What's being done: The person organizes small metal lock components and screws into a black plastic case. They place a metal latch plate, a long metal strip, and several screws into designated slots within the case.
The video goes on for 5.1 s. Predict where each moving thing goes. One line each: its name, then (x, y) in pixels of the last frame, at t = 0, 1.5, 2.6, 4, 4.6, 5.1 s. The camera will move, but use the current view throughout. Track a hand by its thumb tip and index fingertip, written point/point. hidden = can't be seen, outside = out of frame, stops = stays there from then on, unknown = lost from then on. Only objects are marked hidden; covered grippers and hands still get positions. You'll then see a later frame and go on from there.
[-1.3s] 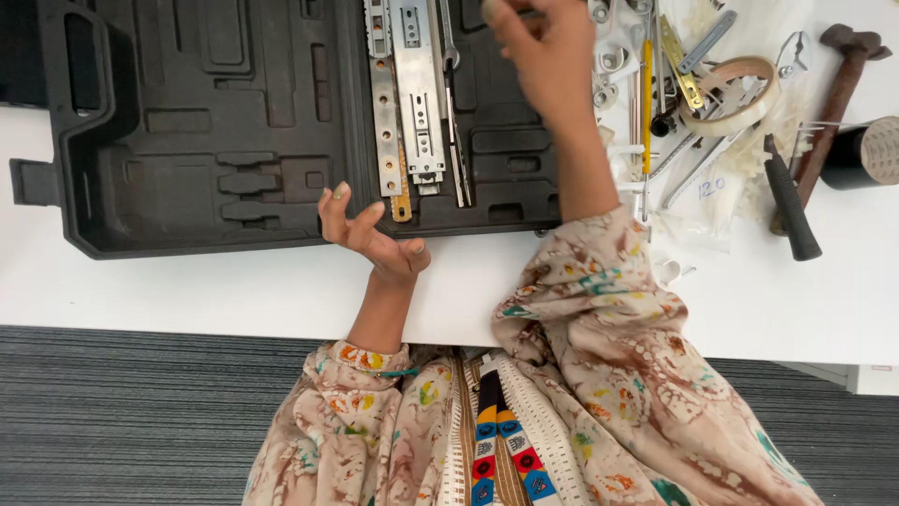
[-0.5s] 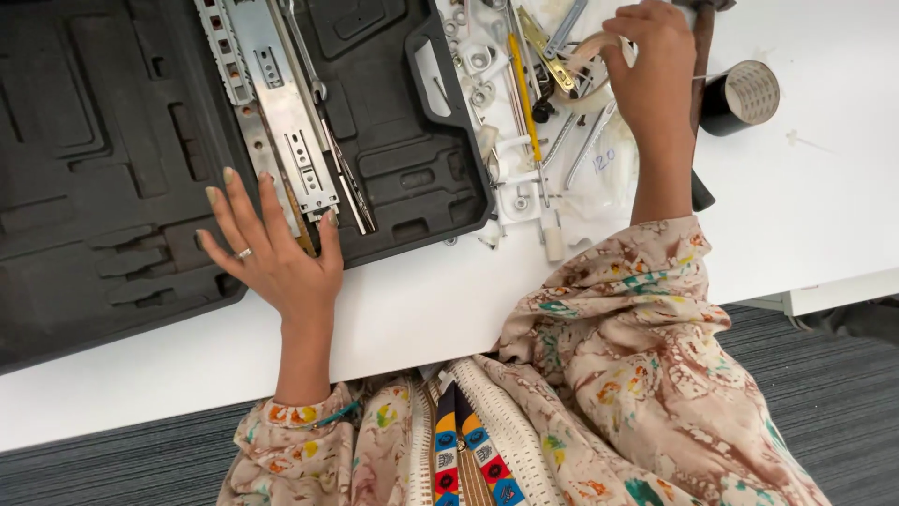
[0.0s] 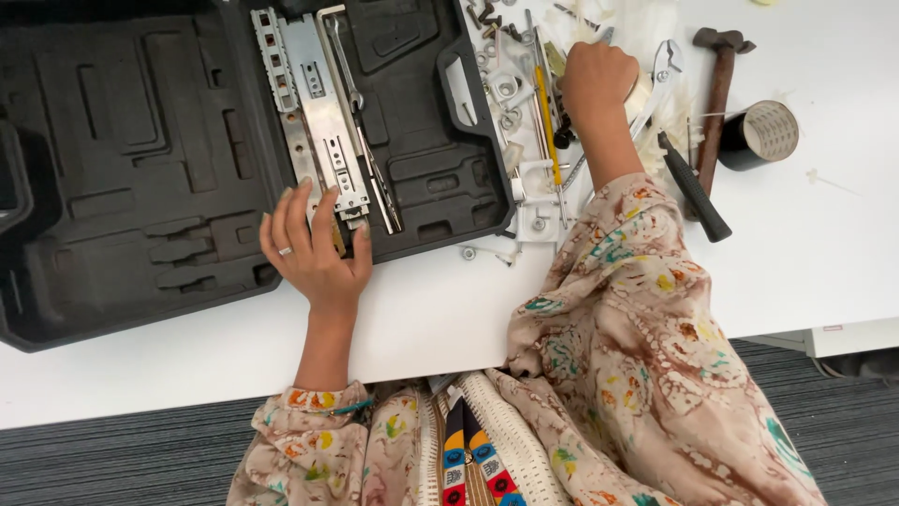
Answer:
brass latch plate: (556, 65) (547, 78) (373, 106) (346, 186) (354, 180) (356, 174)
left hand: (362, 218)/(336, 191) (343, 252)/(308, 218) (334, 285)/(272, 247) (362, 221)/(360, 221) stops
right hand: (560, 83)/(581, 76) (572, 77)/(576, 68) (435, 60)/(436, 55) (377, 179)/(373, 151) (379, 171)/(374, 142) (379, 179)/(369, 144)

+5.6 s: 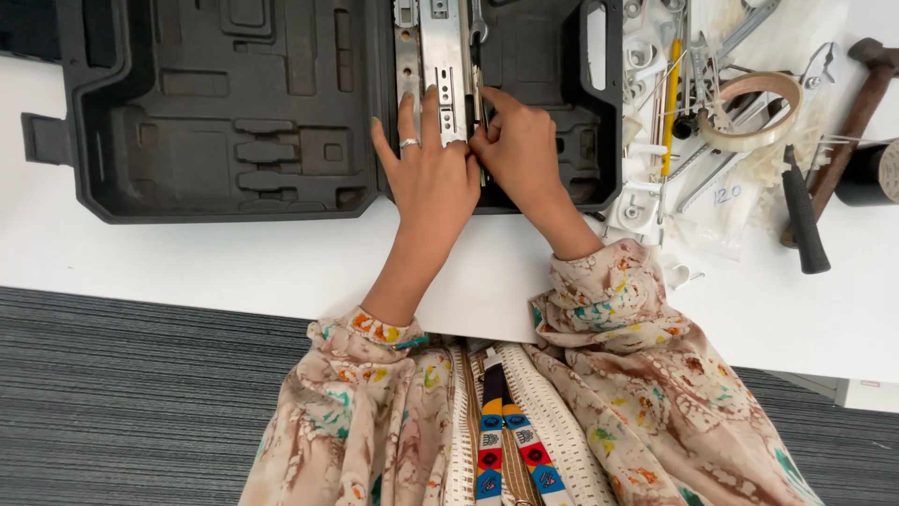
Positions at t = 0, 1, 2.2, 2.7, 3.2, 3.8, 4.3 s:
brass latch plate: (479, 112) (476, 106) (486, 121) (485, 121) (498, 118) stops
thin silver metal strip: hidden hidden hidden hidden (494, 99) (464, 101) (463, 101)
left hand: (468, 156)/(458, 156) (483, 185)/(466, 155) (492, 184)/(479, 164) (485, 182)/(474, 176) (473, 170)/(469, 181) (472, 152)/(460, 168) (465, 145)/(461, 153)
right hand: (480, 128)/(479, 86) (480, 127)/(478, 87) (568, 94)/(576, 71) (479, 131)/(494, 118) (496, 115)/(509, 115) (488, 109)/(501, 116) (489, 109)/(498, 118)

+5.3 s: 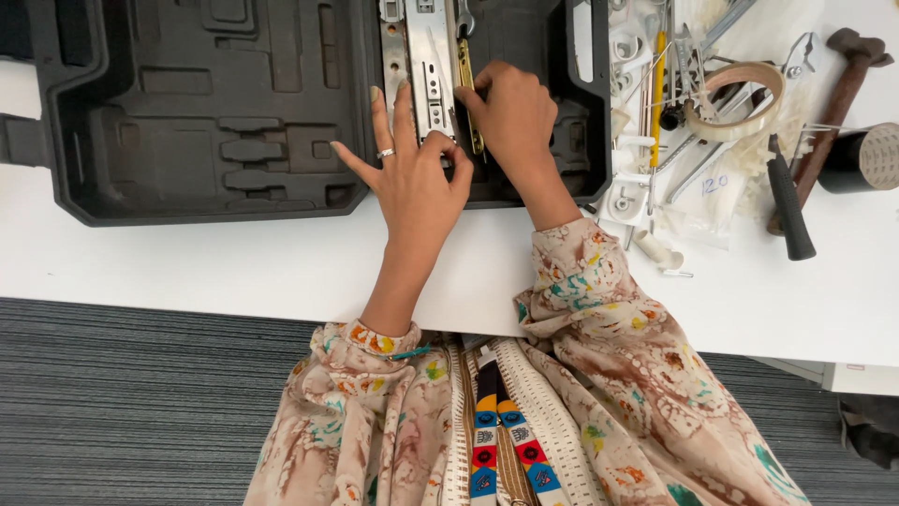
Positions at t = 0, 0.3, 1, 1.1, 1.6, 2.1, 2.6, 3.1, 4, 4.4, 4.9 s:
thin silver metal strip: (447, 96) (448, 97) (474, 107) (480, 104) (476, 112) (473, 101) (471, 107) stops
left hand: (459, 154)/(452, 169) (460, 161)/(453, 174) (462, 154)/(459, 157) (467, 153)/(450, 140) (463, 160)/(465, 137) (460, 173)/(461, 145) (455, 174)/(456, 141) (469, 169)/(458, 141) (488, 168)/(467, 137) (462, 167)/(413, 120) (457, 181)/(440, 159)
right hand: (460, 92)/(480, 92) (464, 94)/(482, 89) (478, 116)/(479, 114) (483, 112)/(486, 109) (476, 122)/(482, 118) (472, 118)/(475, 92) (469, 114)/(472, 83) (484, 106)/(492, 86) (515, 91)/(523, 70) (750, 53)/(762, 33) (704, 57)/(713, 62)

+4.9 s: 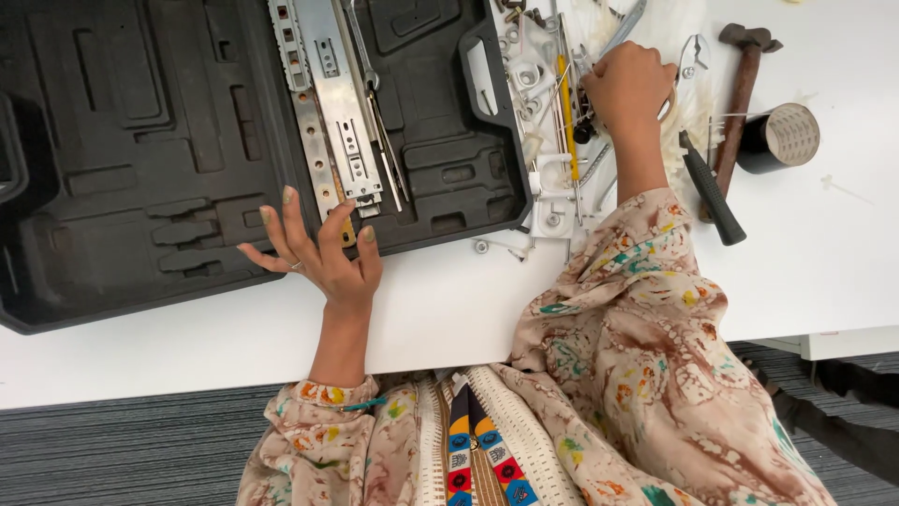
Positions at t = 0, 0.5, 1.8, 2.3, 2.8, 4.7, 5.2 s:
small silver wrench: hidden hidden (379, 27) (358, 32) (361, 38) (351, 41) (347, 55)
left hand: (364, 225)/(351, 207) (353, 232)/(351, 210) (371, 214)/(369, 219) (371, 213)/(369, 222) (371, 213)/(369, 220) (370, 209)/(369, 216) (363, 216)/(326, 189)
right hand: (591, 77)/(600, 81) (608, 78)/(596, 71) (386, 28)/(400, 32) (370, 15)/(386, 22) (376, 11)/(398, 9) (394, 50)/(389, 44) (621, 18)/(637, 42)

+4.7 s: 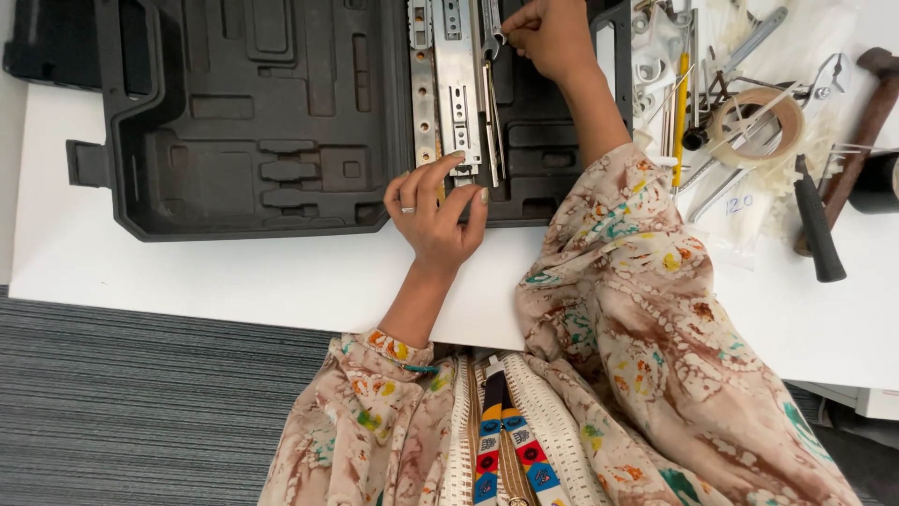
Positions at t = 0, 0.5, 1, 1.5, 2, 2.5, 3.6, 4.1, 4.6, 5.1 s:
small silver wrench: (493, 14) (508, 33) stops
metal rod with black end: (695, 76) (695, 76) (695, 76) (695, 76) (692, 82) (756, 72) (632, 119) (575, 115) (577, 114) (561, 210)
left hand: (481, 186)/(476, 193) (469, 192)/(438, 160) (448, 196)/(393, 153) (449, 198)/(403, 155) (450, 196)/(416, 156) (448, 194)/(426, 158) (567, 207)/(545, 170) (534, 188)/(535, 170) (502, 185)/(519, 184) (483, 229)/(499, 231)
right hand: (511, 31)/(507, 24) (808, 24)/(817, 52) (702, 87)/(703, 74) (660, 108)/(682, 110) (672, 94)/(684, 103) (729, 55)/(713, 69) (598, 126)/(584, 125) (562, 124)/(545, 109) (566, 120)/(579, 76) (568, 206)/(567, 192)

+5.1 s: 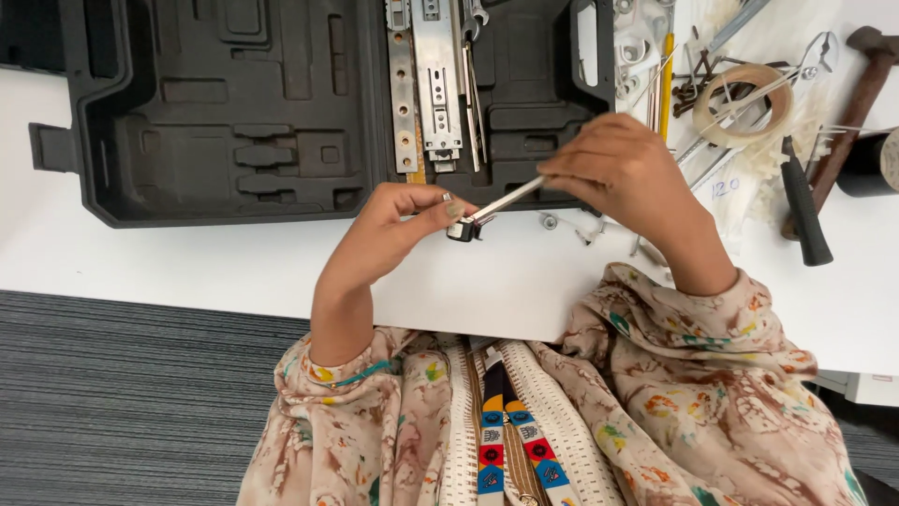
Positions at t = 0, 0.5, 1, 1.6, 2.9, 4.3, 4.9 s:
metal rod with black end: (523, 191) (493, 192) (574, 53) (532, 49) hidden hidden hidden
left hand: (457, 210)/(475, 212) (380, 138)/(402, 110) (468, 202)/(394, 146) (458, 209)/(406, 154) (459, 197)/(421, 143) stops
right hand: (547, 184)/(546, 170) (520, 219)/(517, 209) (571, 70)/(569, 70) (536, 66)/(525, 63) (466, 23)/(462, 23) (463, 20)/(460, 13) (450, 5)/(457, 16)

